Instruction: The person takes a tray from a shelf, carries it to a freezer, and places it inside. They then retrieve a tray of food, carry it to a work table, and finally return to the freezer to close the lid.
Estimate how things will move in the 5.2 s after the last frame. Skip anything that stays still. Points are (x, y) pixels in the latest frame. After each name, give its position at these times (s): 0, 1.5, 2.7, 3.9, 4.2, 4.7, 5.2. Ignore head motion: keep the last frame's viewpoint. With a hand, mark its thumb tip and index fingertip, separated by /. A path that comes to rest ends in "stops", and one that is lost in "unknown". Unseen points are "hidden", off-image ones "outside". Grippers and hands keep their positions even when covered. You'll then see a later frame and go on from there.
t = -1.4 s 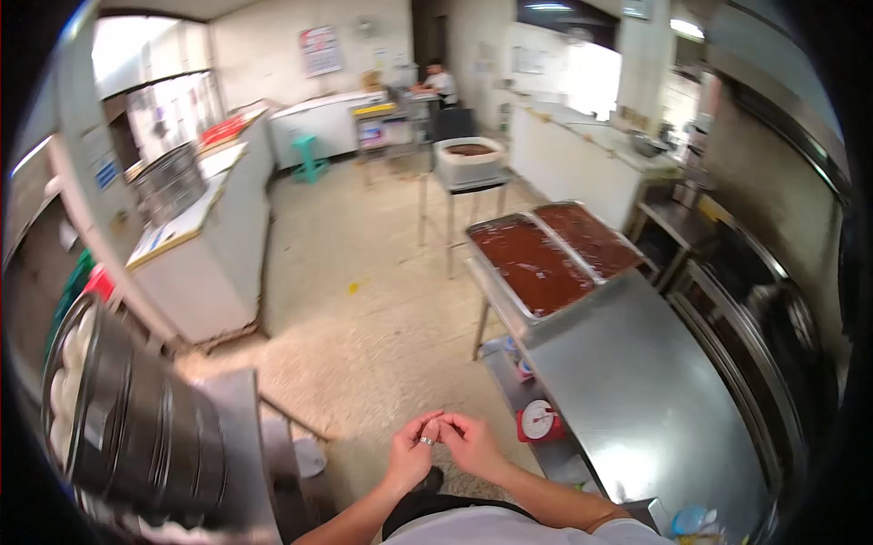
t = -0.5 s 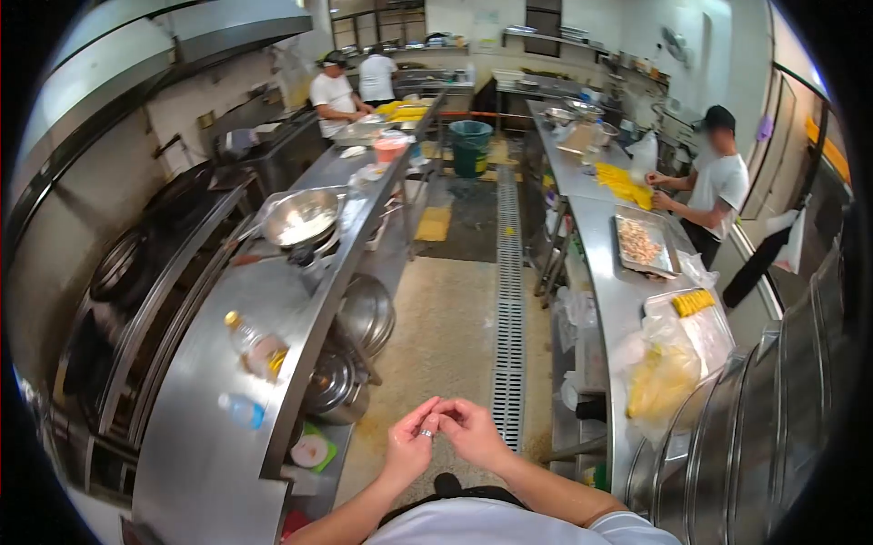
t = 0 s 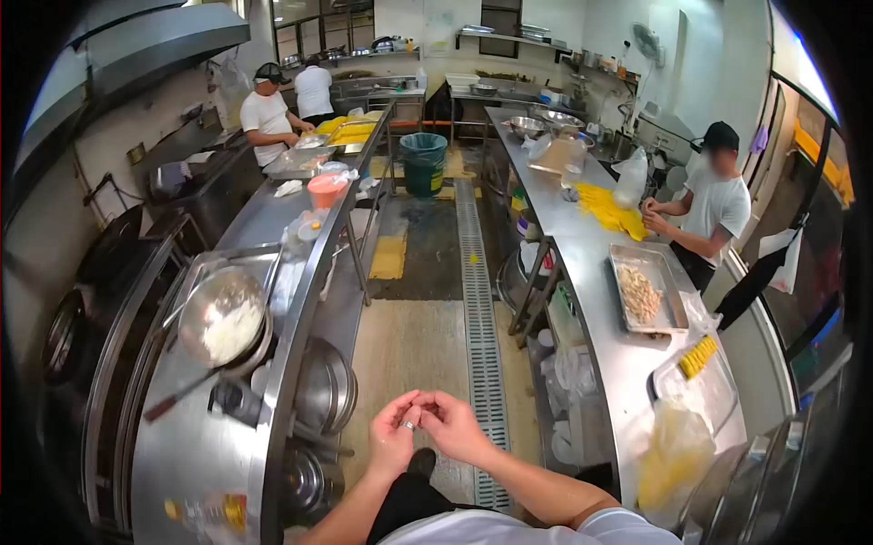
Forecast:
left hand: (416, 409)/(417, 394) (455, 116)/(456, 116) (473, 74)/(473, 74) (479, 36)/(479, 35) (476, 26)/(474, 26) stops
right hand: (420, 415)/(415, 406) (459, 116)/(459, 116) (474, 74)/(473, 75) (480, 35)/(480, 36) (490, 27)/(492, 27) stops

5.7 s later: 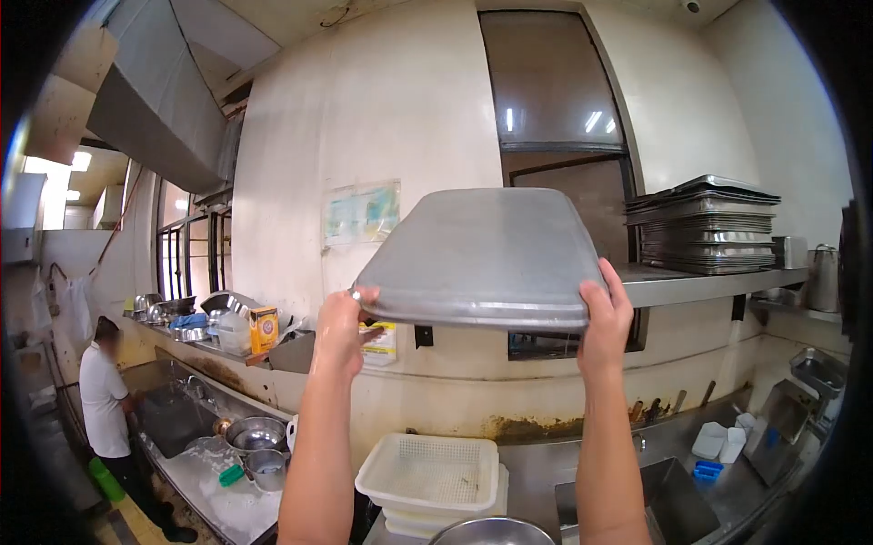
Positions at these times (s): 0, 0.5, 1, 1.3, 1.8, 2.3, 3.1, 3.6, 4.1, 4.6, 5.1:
aluminium baking tray: (484, 259) (465, 337) (282, 476) (290, 498) (353, 512) (362, 496) (296, 442) (405, 274) (380, 304) hidden hidden
aluminium baking tray: (477, 319) hidden hidden hidden hidden (328, 496) outside (305, 512) (306, 520) outside hidden
left hand: (374, 290)/(373, 293) (368, 425)/(348, 403) outside outside (299, 530)/(313, 538) (304, 530)/(307, 544) (265, 544)/(252, 523) outside/(276, 542) outside unknown
right hand: (587, 284)/(596, 262) (567, 405)/(568, 394) (356, 513)/(374, 495) (365, 515)/(377, 508) (457, 533)/(460, 537) (451, 528)/(441, 536) (461, 498)/(459, 497) (522, 242)/(542, 238) (398, 405)/(405, 371) outside unknown

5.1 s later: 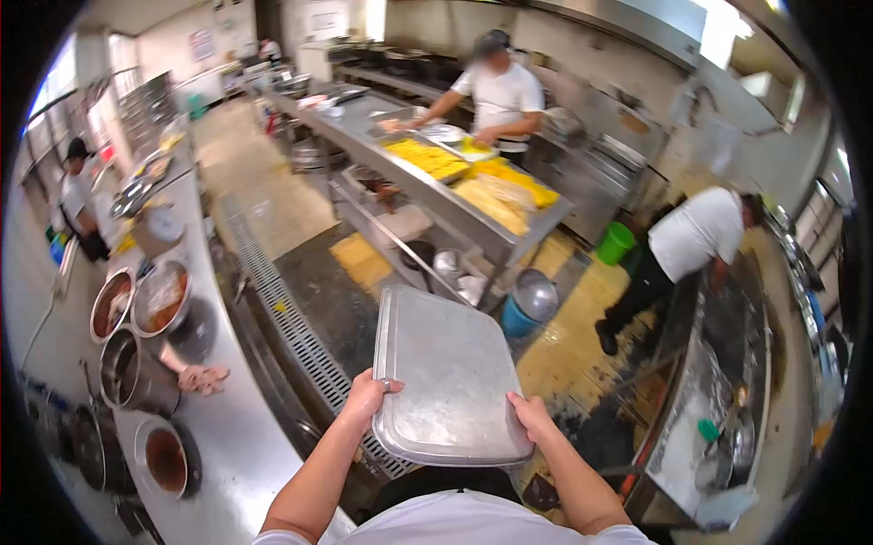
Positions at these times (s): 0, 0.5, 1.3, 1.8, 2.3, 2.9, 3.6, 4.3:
aluminium baking tray: (447, 377) (347, 334) (261, 200) (270, 145) (239, 117) (218, 106) (222, 93) (205, 88)
aluminium baking tray: hidden hidden (220, 192) (242, 137) (215, 120) (198, 107) (207, 93) (191, 91)
left hand: (402, 386)/(401, 375) (320, 336)/(315, 331) (250, 194)/(249, 195) (259, 129)/(258, 132) (228, 113)/(228, 116) (212, 101)/(212, 103) (207, 94)/(212, 99) (195, 93)/(195, 95)
right hand: (510, 394)/(510, 406) (401, 344)/(403, 357) (298, 207)/(302, 218) (296, 163)/(296, 171) (263, 120)/(262, 127) (234, 110)/(234, 114) (239, 93)/(238, 96) (218, 84)/(218, 86)

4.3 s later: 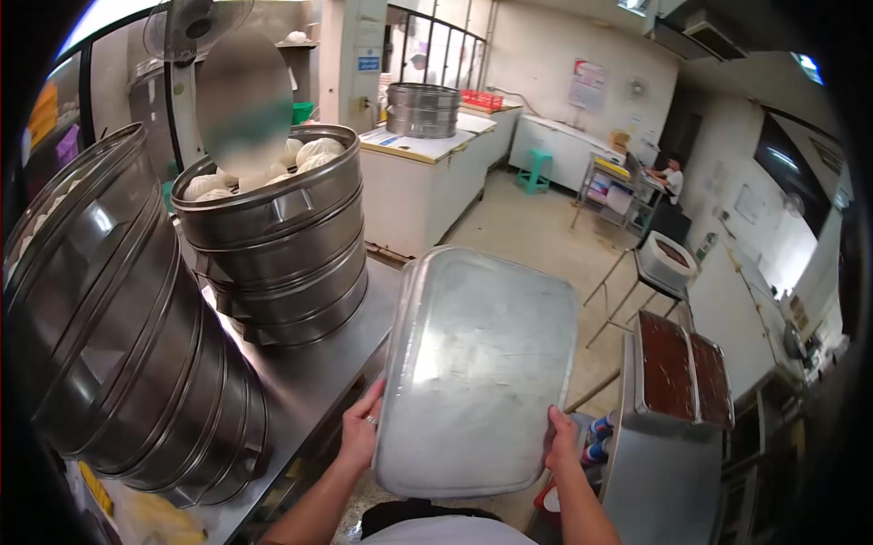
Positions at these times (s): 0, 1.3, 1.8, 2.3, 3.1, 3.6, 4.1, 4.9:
aluminium baking tray: (477, 375) (660, 253) (662, 347) (583, 497) (494, 522) (506, 489) (603, 332) (613, 226)
aluminium baking tray: (402, 320) (698, 228) (730, 359) outside outside (537, 527) (633, 335) (615, 212)
left hand: (379, 398)/(385, 387) (609, 237)/(609, 235) (638, 294)/(643, 296) (602, 411)/(613, 405) (565, 453)/(579, 455) (575, 408)/(597, 390) (594, 269)/(594, 251) (584, 200)/(582, 193)
right hand: (551, 409)/(543, 410) (663, 282)/(659, 291) (606, 380)/(601, 394) (516, 495)/(512, 510) (465, 510)/(462, 526) (491, 497)/(487, 519) (581, 356)/(587, 367) (610, 239)/(614, 240)

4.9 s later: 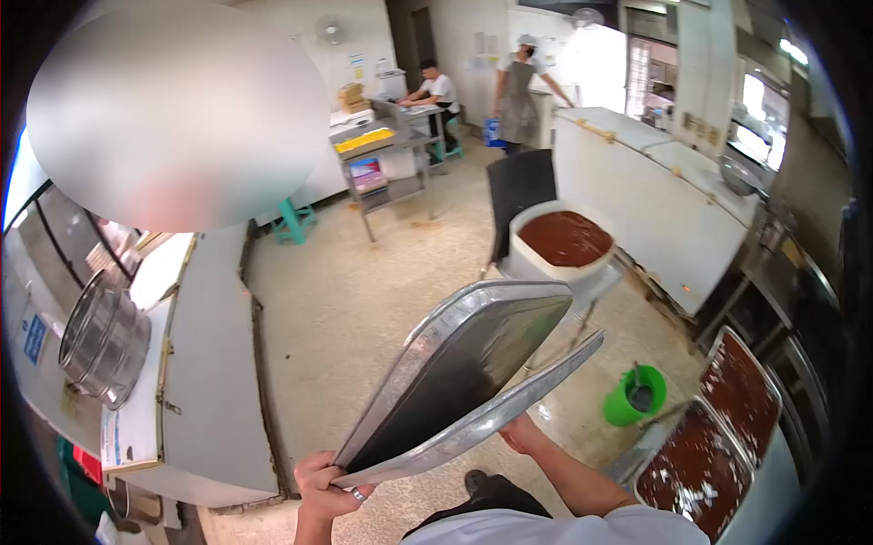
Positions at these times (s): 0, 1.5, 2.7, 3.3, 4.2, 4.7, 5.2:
aluminium baking tray: (477, 425) (401, 124) (556, 113) (611, 130) (665, 112) (670, 114) (654, 140)
aluminium baking tray: (450, 368) (398, 102) (621, 160) (665, 156) (721, 155) (724, 155) (704, 154)
left hand: (372, 483)/(352, 475) (371, 142)/(369, 146) (536, 116)/(543, 125) (596, 128)/(603, 137) (651, 123)/(658, 132) (655, 123)/(663, 133) (642, 124)/(649, 130)
right hand: (484, 424)/(487, 397) (427, 131)/(432, 136) (557, 109)/(556, 114) (589, 126)/(594, 133) (646, 101)/(648, 103) (657, 98)/(662, 103) (673, 110)/(677, 103)

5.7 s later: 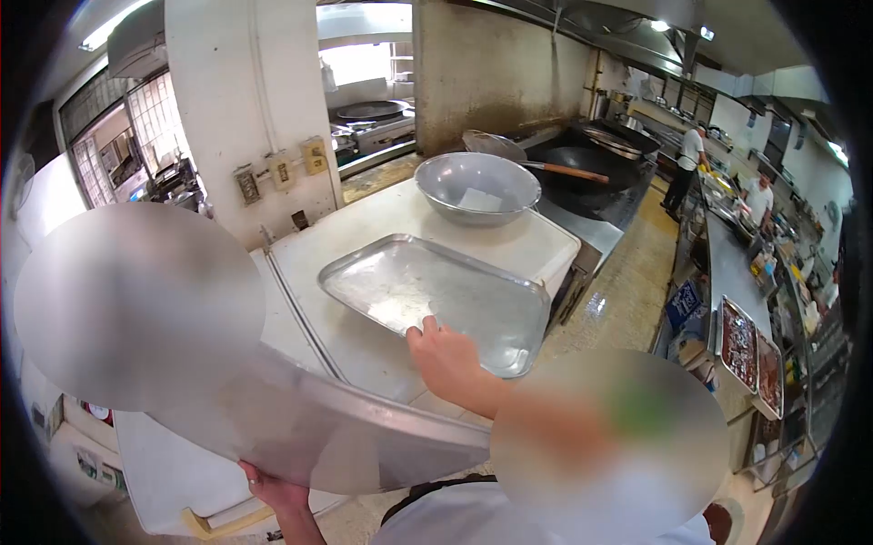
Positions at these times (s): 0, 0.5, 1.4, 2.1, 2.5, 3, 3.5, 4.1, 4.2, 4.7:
aluminium baking tray: (280, 416) (238, 401) (555, 377) (534, 487) (345, 544) outside outside outside outside outside
aluminium baking tray: (436, 300) (425, 290) hidden hidden (431, 278) stops
white chest freezer lid with yellow handle: (198, 463) (198, 463) (198, 463) (198, 463) (198, 463) (198, 463) (198, 463) (159, 462) (144, 464) (98, 413)
left hand: (237, 459)/(255, 434) (212, 461)/(232, 437) (463, 511)/(470, 474) outside/(449, 542) outside outside outside (214, 528)/(204, 520) (189, 521)/(177, 512) (91, 436)/(81, 424)
right hand: (431, 357)/(423, 341) (372, 338)/(374, 341) (632, 474)/(609, 456) outside/(633, 521) outside unknown

